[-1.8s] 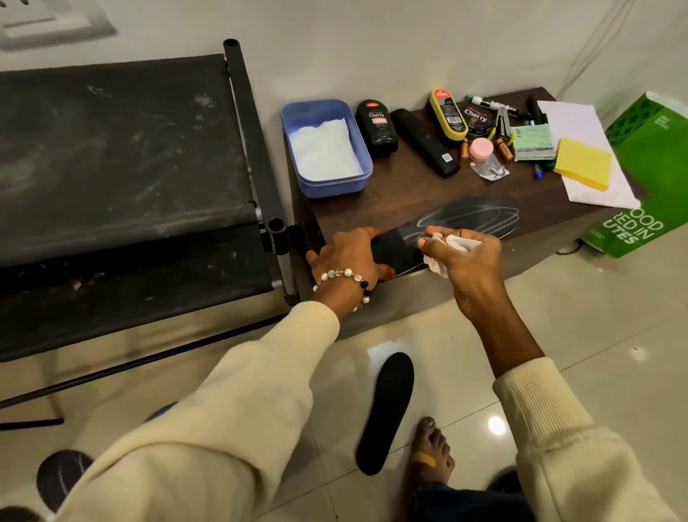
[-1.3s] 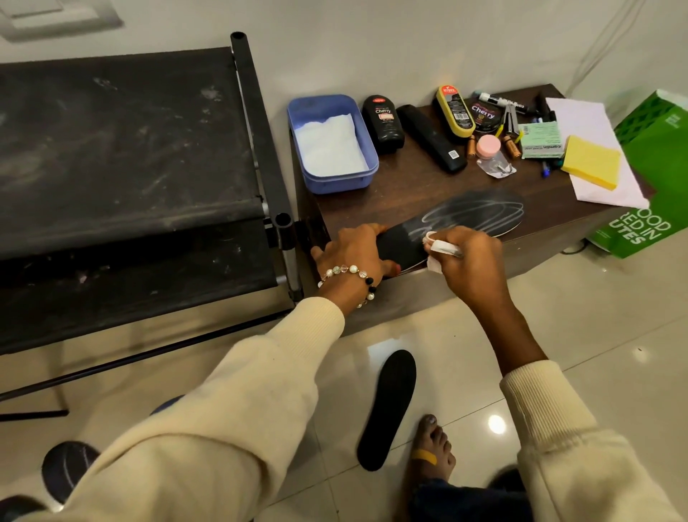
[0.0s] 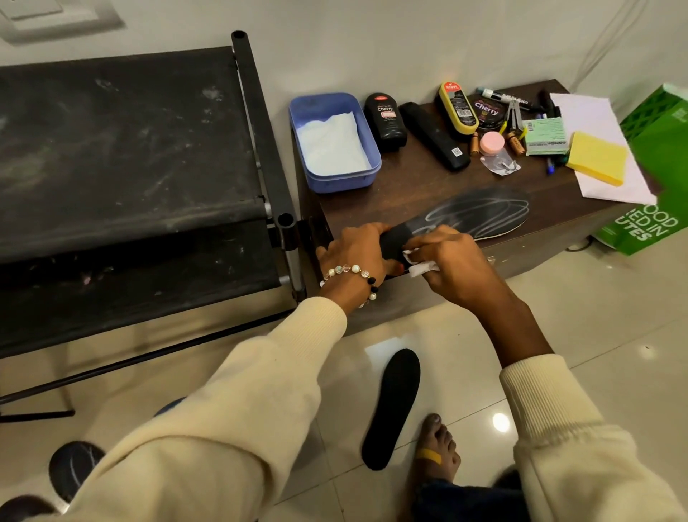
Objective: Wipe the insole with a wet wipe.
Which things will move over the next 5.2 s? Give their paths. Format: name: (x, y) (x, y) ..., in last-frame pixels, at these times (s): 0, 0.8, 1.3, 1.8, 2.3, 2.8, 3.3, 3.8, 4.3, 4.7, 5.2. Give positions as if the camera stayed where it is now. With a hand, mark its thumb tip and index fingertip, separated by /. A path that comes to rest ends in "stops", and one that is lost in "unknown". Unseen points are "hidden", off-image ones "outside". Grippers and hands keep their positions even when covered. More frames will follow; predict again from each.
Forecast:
crumpled white wet wipe: (419, 264) (427, 246) (417, 239) (400, 242) (414, 235) (396, 256) (429, 248) (411, 266) (433, 265) (443, 265) (438, 261)
right hand: (422, 267)/(409, 257) (436, 249)/(424, 225) (431, 241)/(415, 233) (413, 241)/(398, 234) (422, 237)/(413, 217) (393, 254)/(388, 253) (437, 247)/(423, 225) (418, 277)/(406, 274) (437, 256)/(421, 252) (448, 262)/(433, 248) (449, 262)/(429, 252)

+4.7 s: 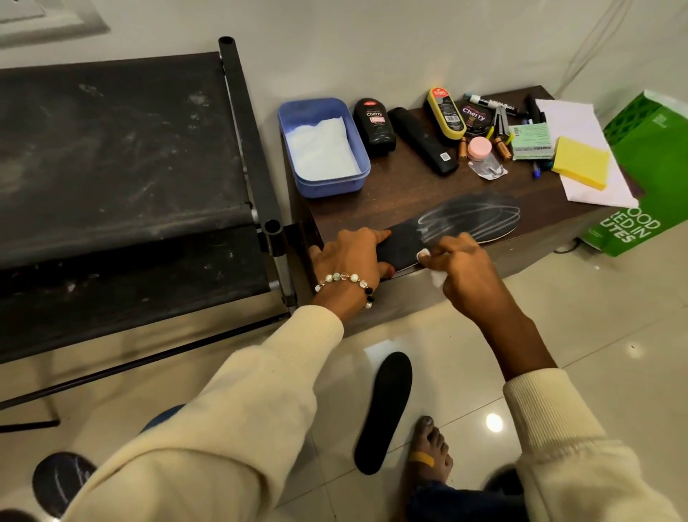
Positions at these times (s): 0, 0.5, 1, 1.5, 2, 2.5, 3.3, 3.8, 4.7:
crumpled white wet wipe: (432, 269) (427, 265) (424, 263) (411, 263) (420, 255) (402, 255) (420, 238) (400, 244) (412, 257)
left hand: (392, 264)/(384, 223) (392, 265)/(386, 225) (402, 266)/(390, 238) (392, 270)/(378, 247) (390, 270)/(380, 248) (392, 271)/(382, 246) (391, 274)/(380, 241) (391, 272)/(379, 246) (390, 273)/(378, 240)
right hand: (437, 266)/(422, 252) (438, 266)/(418, 256) (427, 259)/(413, 248) (409, 248)/(400, 245) (425, 251)/(411, 233) (408, 249)/(396, 236) (427, 239)/(419, 214) (402, 244)/(395, 225) (414, 250)/(404, 238)

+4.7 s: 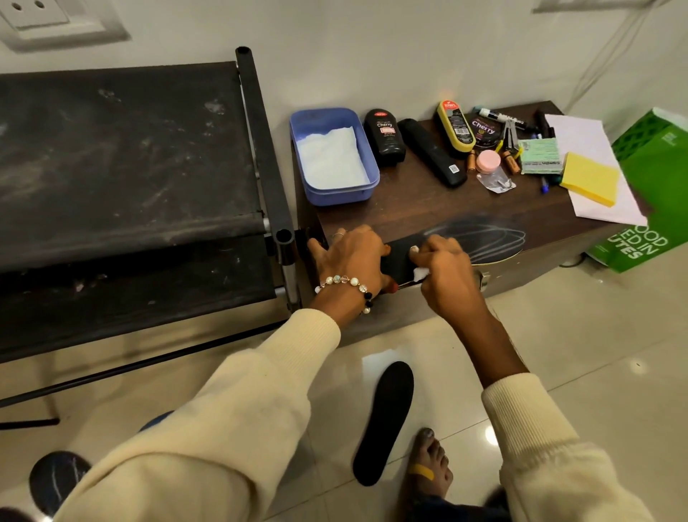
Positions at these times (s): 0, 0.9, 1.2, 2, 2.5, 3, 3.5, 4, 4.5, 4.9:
crumpled white wet wipe: (419, 268) (434, 279) (423, 289) (455, 271) (433, 270) (427, 266) (443, 261) (420, 260) (444, 249) (435, 248)
right hand: (421, 261)/(411, 249) (435, 269)/(427, 265) (425, 284)/(414, 283) (455, 265)/(449, 252) (437, 269)/(426, 254) (433, 266)/(420, 243) (456, 267)/(443, 238) (428, 259)/(416, 236) (452, 256)/(444, 226) (443, 250)/(435, 224)

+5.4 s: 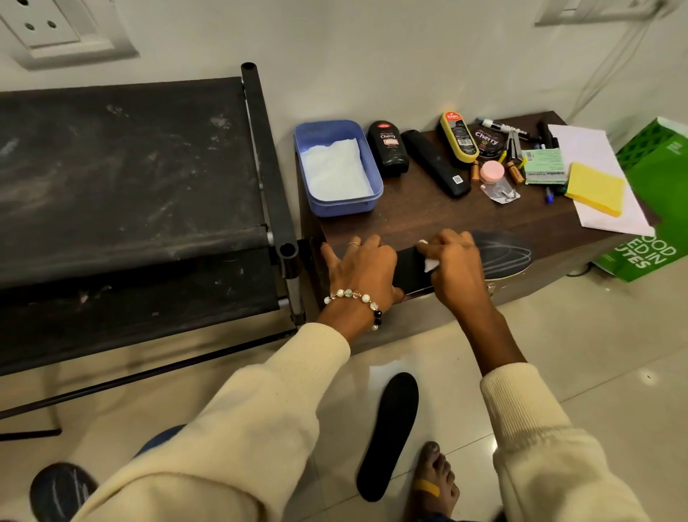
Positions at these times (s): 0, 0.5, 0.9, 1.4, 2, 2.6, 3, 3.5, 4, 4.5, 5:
crumpled white wet wipe: (429, 260) (454, 265) (457, 274) (436, 282) (455, 290) (439, 298) (443, 294) (494, 268) (501, 264) (479, 261) (443, 279)
left hand: (402, 293)/(389, 263) (403, 293)/(387, 265) (404, 293)/(387, 263) (404, 292)/(388, 264) (405, 294)/(388, 264) (404, 293)/(389, 265) (405, 292)/(389, 264) (386, 289)/(380, 266) (411, 280)/(391, 264) (400, 302)/(401, 261) (396, 307)/(399, 262)
right hand: (436, 262)/(423, 235) (465, 266)/(452, 239) (473, 279)/(455, 247) (445, 282)/(439, 259) (463, 291)/(453, 267) (445, 299)/(432, 276) (447, 290)/(440, 271) (500, 246)/(489, 244) (473, 250)/(482, 253) (460, 250)/(465, 253) (454, 276)/(439, 258)

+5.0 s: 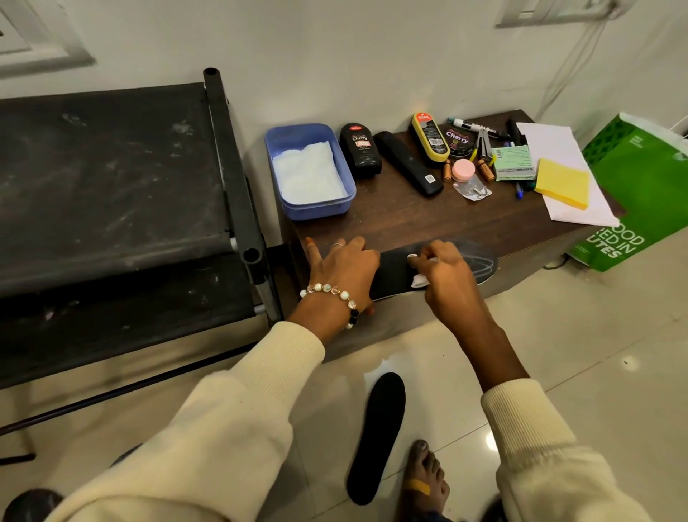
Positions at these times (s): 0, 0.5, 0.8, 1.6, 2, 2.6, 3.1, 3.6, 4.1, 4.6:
crumpled white wet wipe: (418, 277) (422, 265) (422, 263) (420, 277) (420, 283) (390, 300) (417, 301) (427, 300) (447, 303) (444, 293)
left hand: (373, 307)/(374, 262) (374, 310)/(375, 264) (373, 311)/(374, 265) (374, 309)/(374, 265) (375, 308)/(374, 265) (386, 295)/(370, 266) (387, 296)/(371, 268) stops
right hand: (429, 274)/(414, 256) (435, 267)/(423, 253) (433, 262)/(426, 248) (432, 273)/(423, 257) (435, 278)/(424, 254) (405, 293)/(393, 283) (440, 319)/(418, 289) (449, 316)/(429, 290) (457, 314)/(449, 288) (458, 295)/(449, 274)

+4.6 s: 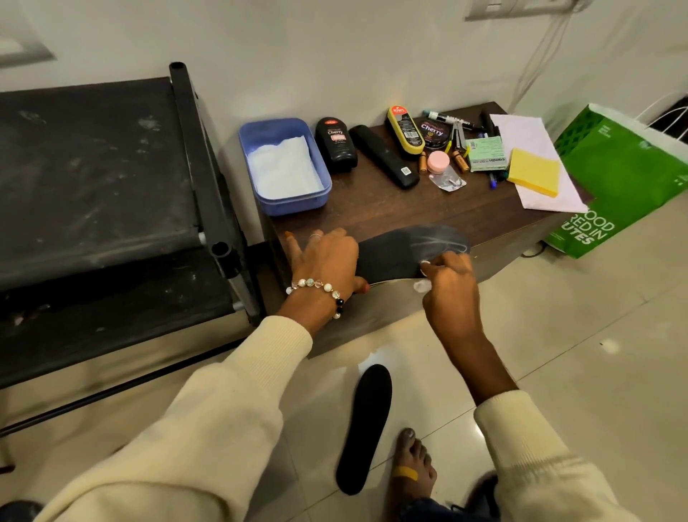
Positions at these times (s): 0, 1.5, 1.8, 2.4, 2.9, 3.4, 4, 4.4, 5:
crumpled white wet wipe: (423, 282) (404, 264) (411, 263) (414, 252) (410, 254) (405, 266) (408, 285) (425, 292) (441, 291)
left hand: (370, 283)/(351, 258) (368, 282)/(353, 256) (368, 283)/(351, 256) (369, 283)/(352, 258) (368, 282)/(351, 256) (369, 282)/(351, 255) (374, 278)/(355, 253) (374, 276)/(367, 241) (374, 274)/(377, 242)
right hand: (436, 284)/(427, 264) (410, 260)/(410, 237) (415, 259)/(416, 238) (420, 252)/(421, 226) (418, 255)/(420, 229) (410, 259)/(406, 231) (428, 299)/(411, 270) (445, 310)/(426, 279) (455, 300)/(444, 274)

